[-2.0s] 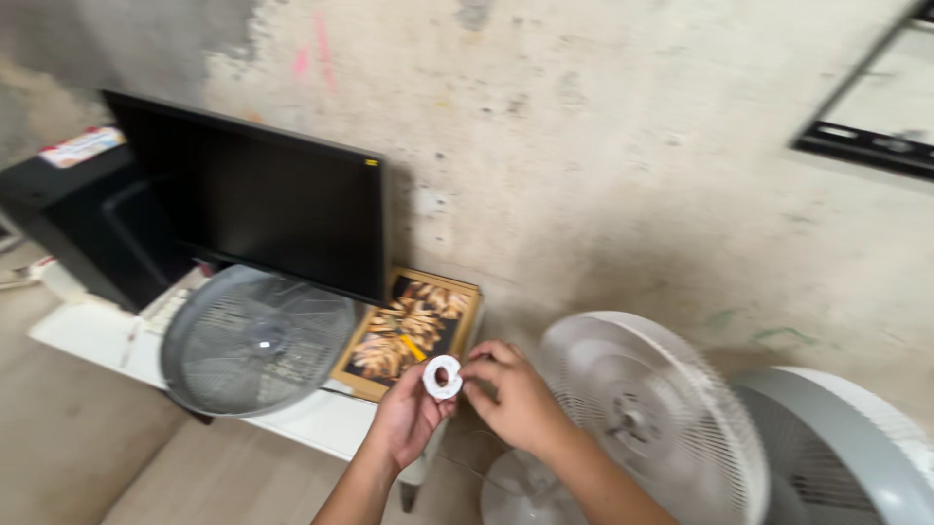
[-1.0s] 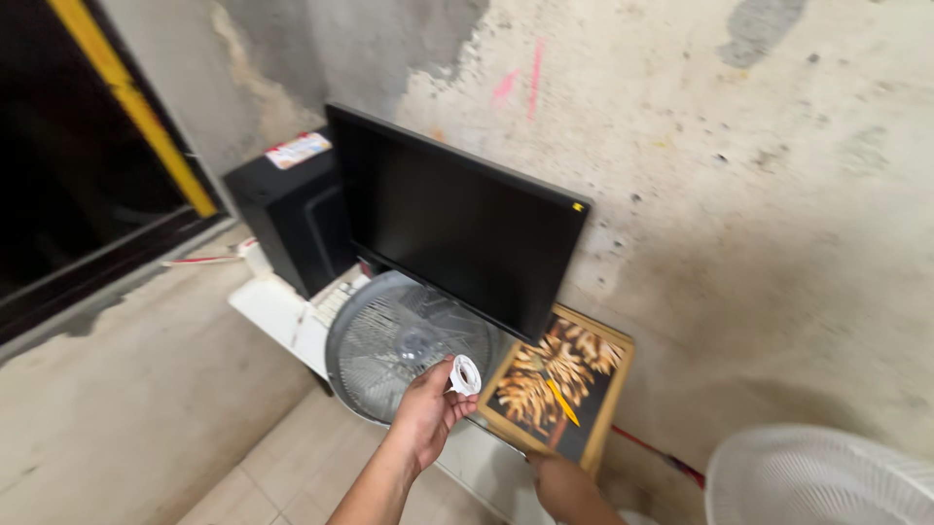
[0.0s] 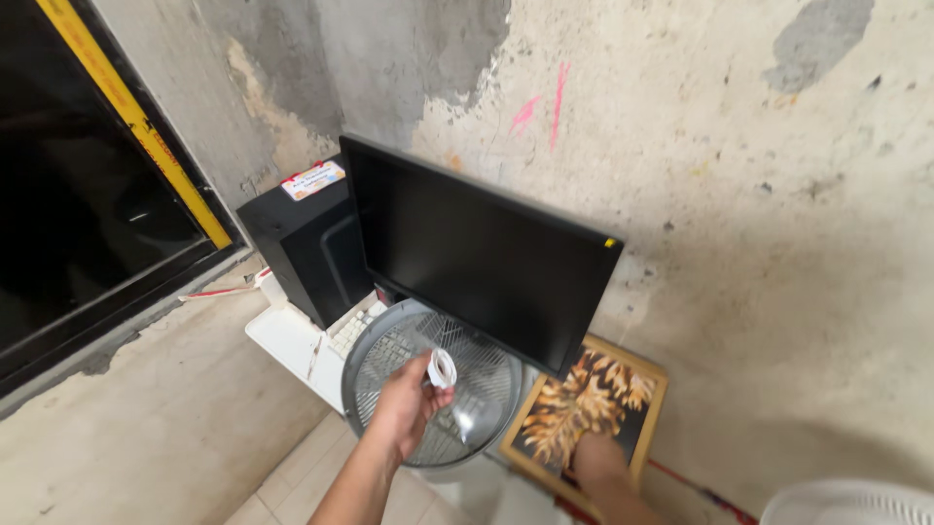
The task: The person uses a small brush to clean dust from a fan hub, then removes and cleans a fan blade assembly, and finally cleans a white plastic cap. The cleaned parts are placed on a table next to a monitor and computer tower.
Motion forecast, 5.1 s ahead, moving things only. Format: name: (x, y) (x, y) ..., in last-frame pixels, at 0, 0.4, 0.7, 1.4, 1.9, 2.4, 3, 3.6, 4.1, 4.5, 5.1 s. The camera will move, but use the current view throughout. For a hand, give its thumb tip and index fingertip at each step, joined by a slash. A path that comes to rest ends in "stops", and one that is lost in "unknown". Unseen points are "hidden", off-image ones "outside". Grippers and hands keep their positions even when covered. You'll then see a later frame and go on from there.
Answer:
white plastic ring cap: (442, 367) (405, 366) (379, 384) (402, 413) (409, 409) (394, 371) (364, 352) (345, 341) (333, 336) (316, 326) (329, 335)
small yellow-handled brush: (549, 446) (523, 470) (481, 488) (481, 488) (485, 479) (434, 374) (392, 360) (349, 377) (366, 342) (351, 344) (315, 371)
left hand: (426, 351)/(445, 361) (387, 347)/(409, 362) (366, 366)/(385, 377) (388, 394)/(406, 406) (395, 389)/(414, 402) (374, 350)/(404, 363) (342, 327)/(379, 346) (321, 321)/(362, 315) (310, 315)/(352, 305) (279, 303)/(335, 294) (286, 309)/(350, 308)
right hand: (580, 457)/(580, 455) (595, 454)/(613, 438) (527, 484)/(525, 469) outside (485, 484)/(486, 486) (439, 383)/(433, 368) (403, 398)/(390, 355) (378, 400)/(365, 372) (390, 389)/(377, 352) (378, 386)/(365, 342) (354, 414)/(330, 379)

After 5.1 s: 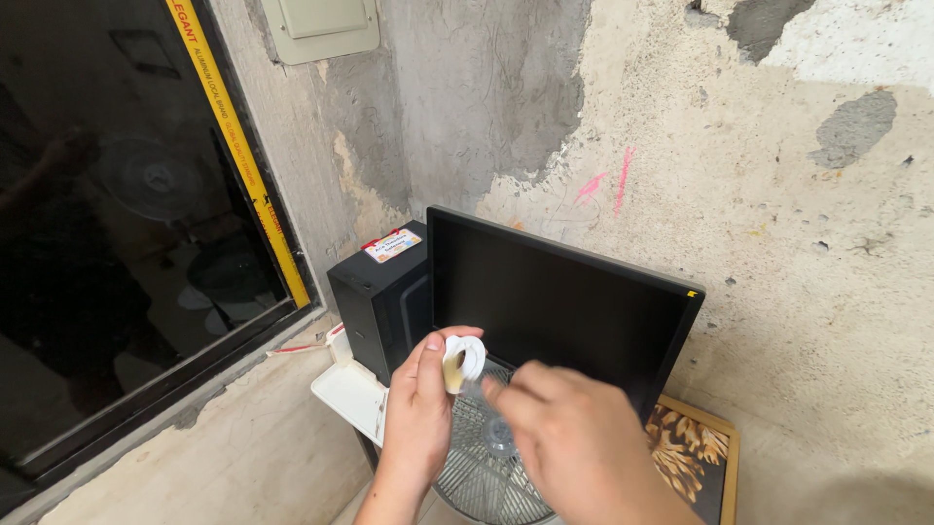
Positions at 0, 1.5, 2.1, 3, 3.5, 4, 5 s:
small yellow-handled brush: (476, 386) (509, 353) (508, 349) (509, 392) (497, 404) (507, 380) (499, 355)
left hand: (431, 338)/(477, 339) (450, 347)/(459, 336) (441, 349)/(461, 340) (447, 351)/(473, 345) (447, 346)/(468, 338) (441, 343)/(475, 337) (437, 339)/(482, 350)
right hand: (514, 422)/(492, 392) (508, 367)/(509, 359) (527, 369)/(519, 358) (517, 401)/(509, 392) (513, 411)/(508, 406) (534, 403)/(520, 383) (529, 374)/(521, 364)

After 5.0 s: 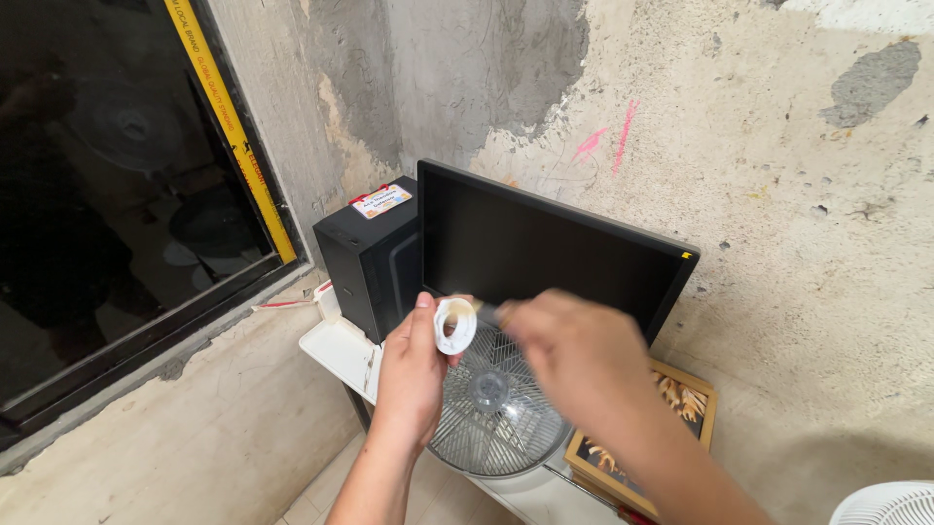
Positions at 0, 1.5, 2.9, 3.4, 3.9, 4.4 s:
white plastic ring cap: (454, 325) (471, 325) (484, 318) (489, 316) (486, 318) (482, 310)
small yellow-handled brush: (489, 314) (498, 325) (503, 323) (527, 344) (520, 356) (508, 348)
left hand: (425, 296)/(471, 308) (444, 302)/(486, 301) (498, 348)/(486, 279) (504, 341)/(481, 284) (509, 332)/(470, 292) (502, 332)/(463, 294)
right hand: (518, 333)/(510, 323) (527, 338)/(526, 334) (541, 359)/(512, 329) (557, 376)/(558, 363) (552, 409)/(548, 361) (542, 408)/(534, 356)

